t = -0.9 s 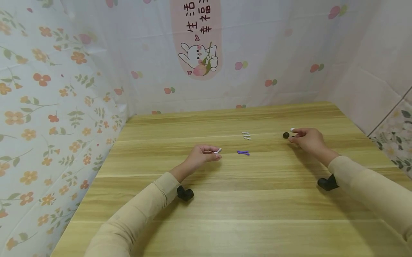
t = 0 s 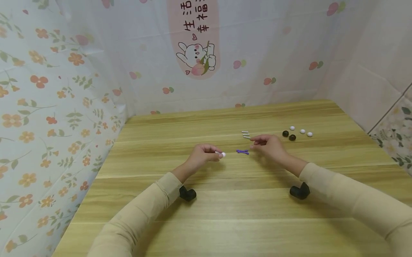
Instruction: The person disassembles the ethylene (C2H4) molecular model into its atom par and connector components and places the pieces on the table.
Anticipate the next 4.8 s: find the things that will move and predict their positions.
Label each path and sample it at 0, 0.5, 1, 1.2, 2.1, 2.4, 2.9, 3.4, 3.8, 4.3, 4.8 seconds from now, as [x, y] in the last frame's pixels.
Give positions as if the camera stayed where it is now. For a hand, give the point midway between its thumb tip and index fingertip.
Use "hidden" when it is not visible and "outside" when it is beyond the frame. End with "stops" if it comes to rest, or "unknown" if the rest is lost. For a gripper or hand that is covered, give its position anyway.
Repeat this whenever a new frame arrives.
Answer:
small white atom ball: [223, 154] [226, 154] [228, 155] [229, 155] [269, 138] [286, 133] [317, 131] [318, 135] [315, 136] [315, 136] hidden
short white connector stick: [218, 153] [221, 154] [222, 155] [224, 155] [225, 151] [226, 147] [236, 142] [239, 144] [240, 143] [244, 140] hidden
left hand: [225, 155] [227, 156] [228, 157] [228, 157] [227, 151] [228, 147] [236, 144] [240, 146] [242, 145] [245, 141] unknown
right hand: [253, 144] [233, 152] [229, 156] [230, 156] [271, 137] [288, 132] [318, 131] [319, 135] stops

